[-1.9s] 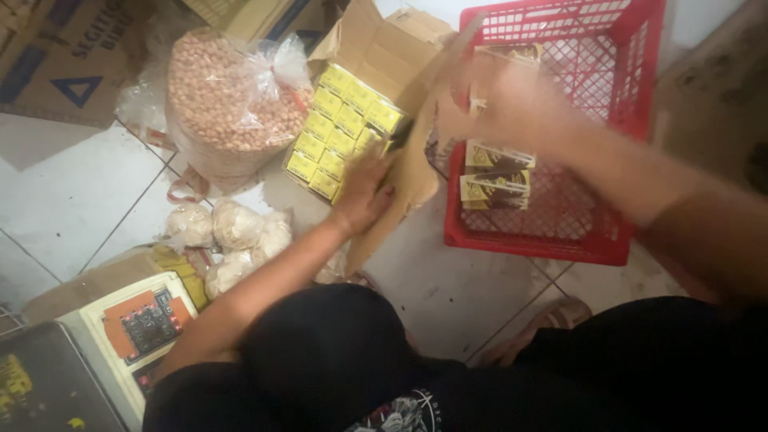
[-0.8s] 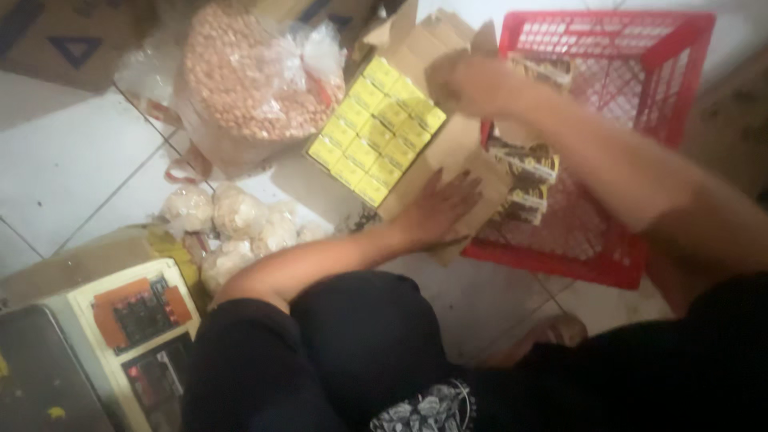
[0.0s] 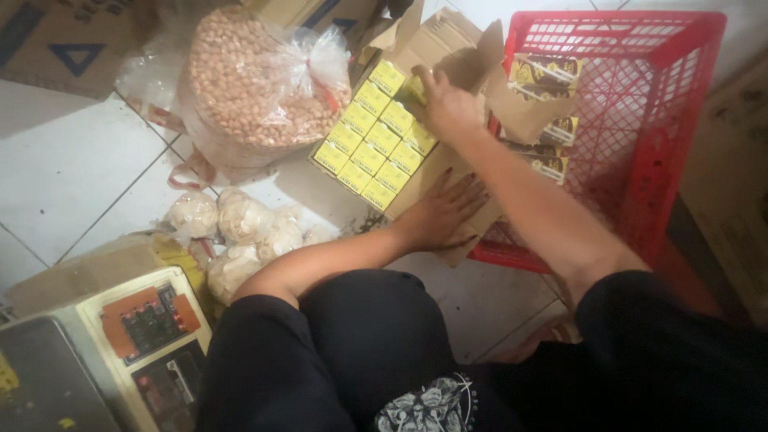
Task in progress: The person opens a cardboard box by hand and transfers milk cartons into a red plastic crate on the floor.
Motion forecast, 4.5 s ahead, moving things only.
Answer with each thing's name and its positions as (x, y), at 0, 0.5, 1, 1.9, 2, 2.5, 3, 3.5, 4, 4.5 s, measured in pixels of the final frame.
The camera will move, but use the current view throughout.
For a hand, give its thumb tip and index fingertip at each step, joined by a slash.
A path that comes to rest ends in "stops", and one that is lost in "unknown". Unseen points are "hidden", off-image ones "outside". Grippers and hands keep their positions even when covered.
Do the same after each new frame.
open cardboard box: (414, 122) (418, 129) (424, 123) (416, 114) (416, 116) (418, 110) (421, 124) (423, 125) (428, 128) (422, 124)
pair of yellow milk cartons: (420, 98) (510, 48) (580, 71) (556, 80) stops
pair of yellow milk cartons: (408, 127) (408, 127) (408, 127) (408, 127) (408, 127) (411, 108) (414, 117) (647, 127) (557, 140) (554, 133)
right hand: (411, 105)/(423, 70) (506, 35)/outside (600, 56)/(631, 34) (374, 154)/(370, 105) (382, 156)/(379, 110) (402, 120)/(420, 71) (399, 114)/(396, 80) (694, 89)/(682, 74) (587, 124)/(623, 100) (577, 127)/(597, 101)

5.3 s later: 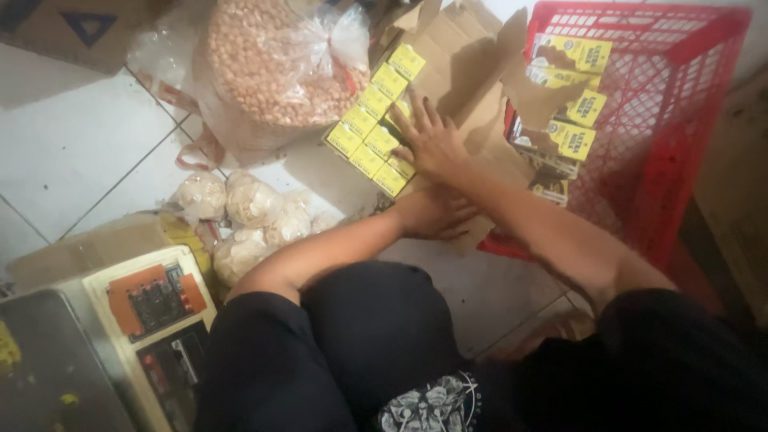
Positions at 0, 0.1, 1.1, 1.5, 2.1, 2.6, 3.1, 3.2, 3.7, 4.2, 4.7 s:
open cardboard box: (430, 108) (431, 107) (430, 111) (433, 110) (433, 111) (435, 110) (435, 103) (426, 104) (430, 108) (436, 117) (454, 120)
pair of yellow milk cartons: (401, 130) (405, 122) (636, 44) (580, 59) (579, 63) (594, 68) stops
pair of yellow milk cartons: (390, 151) (390, 151) (390, 151) (390, 151) (390, 151) (390, 151) (390, 151) (390, 151) (397, 129) (567, 189) (619, 204)
left hand: (465, 233)/(481, 206) (465, 234)/(482, 207) (458, 230)/(480, 207) (457, 228)/(479, 206) (458, 229)/(482, 208) (460, 225)/(483, 203) (449, 245)/(477, 220) (434, 249)/(463, 225) (405, 229)/(428, 198) (394, 195)/(400, 171) (395, 198)/(406, 170)
right hand: (394, 153)/(394, 106) (400, 140)/(399, 102) (692, 27)/(694, 29) (616, 53)/(638, 28) (603, 62)/(627, 41) (605, 29)/(620, 6) (381, 174)/(375, 125) (381, 170)/(377, 125) (386, 138)/(390, 106) (573, 166)/(577, 111) (633, 194)/(638, 161)

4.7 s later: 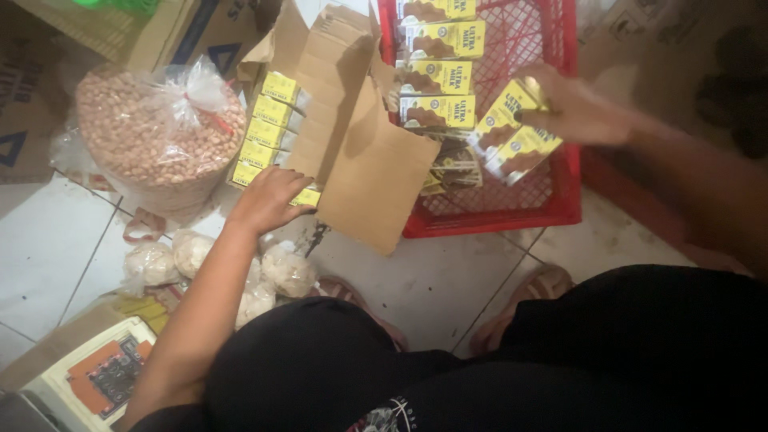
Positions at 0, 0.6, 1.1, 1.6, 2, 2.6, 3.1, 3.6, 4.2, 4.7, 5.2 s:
pair of yellow milk cartons: (516, 132) (509, 88) (482, 65) stops
pair of yellow milk cartons: (301, 194) (301, 194) (290, 200) (295, 171) (308, 167) (519, 92) (512, 83) (508, 64) stops
pair of yellow milk cartons: (276, 100) (276, 100) (276, 100) (276, 100) (276, 100) (276, 100) (276, 100) (276, 100) (285, 117) (272, 116) (297, 132)
pair of yellow milk cartons: (260, 143) (260, 143) (260, 143) (260, 143) (260, 143) (260, 143) (260, 143) (260, 143) (268, 155) (269, 154) (276, 158)
left hand: (309, 209)/(309, 179) (283, 189)/(289, 169) (262, 180)/(272, 157) (257, 182)/(269, 157) (261, 185)/(273, 159) (278, 175)/(281, 151) (279, 172)/(283, 146) (287, 177)/(273, 145) (299, 184)/(276, 144) (290, 174)/(279, 143) (295, 175)/(284, 142)
right hand: (519, 118)/(515, 83) (517, 70)/(504, 56) (296, 209)/(278, 196) (307, 196)/(286, 174) (296, 173)/(300, 141) (499, 63)/(494, 26) (500, 66)/(495, 35) (370, 64)/(368, 53) (303, 144)/(275, 112) (300, 130)/(263, 111) (315, 140)/(287, 122)

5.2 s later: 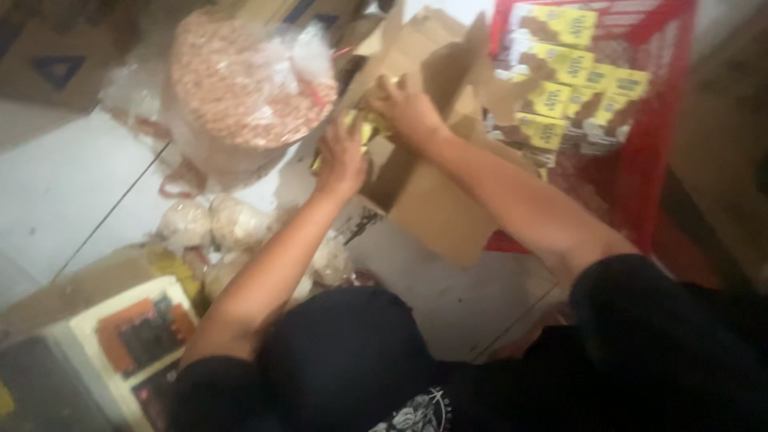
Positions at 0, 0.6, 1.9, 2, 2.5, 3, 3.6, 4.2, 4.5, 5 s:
pair of yellow milk cartons: (379, 110) (506, 75) (599, 31) (596, 29) (591, 30) (634, 29) stops
pair of yellow milk cartons: (350, 130) (365, 123) (622, 154) (618, 169) (586, 173) stops
single yellow milk carton: (322, 158) (322, 158) (322, 158) (322, 158) (322, 158) (312, 149) (303, 140) (358, 149) (367, 145) (369, 135)
left hand: (360, 152)/(362, 115) (370, 144)/(374, 115) (618, 171)/(636, 135) (609, 179)/(639, 157) (492, 127)/(494, 122) (335, 155)/(335, 151) (332, 152)/(331, 144) (328, 153)/(331, 147) (341, 176)/(353, 132) (357, 160)/(353, 140)
right hand: (389, 123)/(369, 97) (540, 117)/(549, 61) (627, 26)/(627, 37) (630, 22)/(634, 32) (600, 59)/(604, 31) (447, 258)/(412, 209) (451, 224)/(428, 196) (452, 209)/(435, 181) (461, 209)/(442, 183) (464, 207)/(448, 181)

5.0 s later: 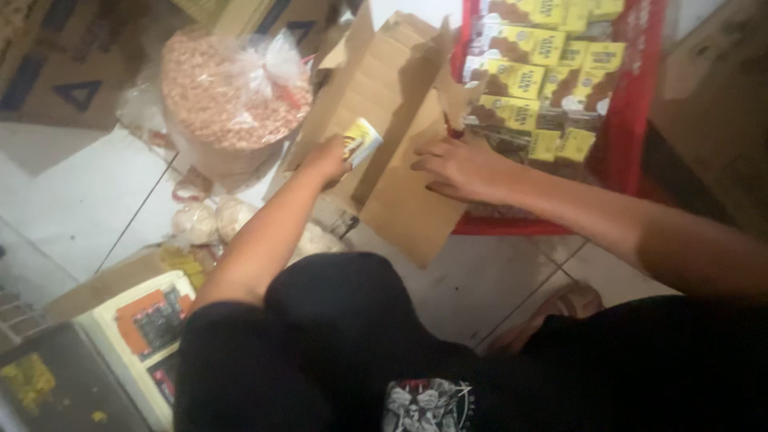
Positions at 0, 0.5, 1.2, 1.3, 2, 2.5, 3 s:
open cardboard box: (378, 120) (386, 130) (386, 130) (380, 121) (373, 122) (374, 113) (368, 96)
single yellow milk carton: (359, 143) (392, 111) (519, 72) (580, 22) (569, 70) (579, 81) (579, 81)
left hand: (347, 165)/(341, 148) (368, 114)/(385, 120) (454, 107)/(465, 108) (423, 94)/(434, 103) (410, 116)/(402, 110) (432, 163)/(398, 126) (440, 148)/(388, 108)
right hand: (434, 189)/(416, 166) (429, 129)/(444, 64) (532, 75)/(542, 23) (570, 47)/outside (523, 94)/(519, 79) (477, 93)/(490, 112) (458, 92)/(465, 111)

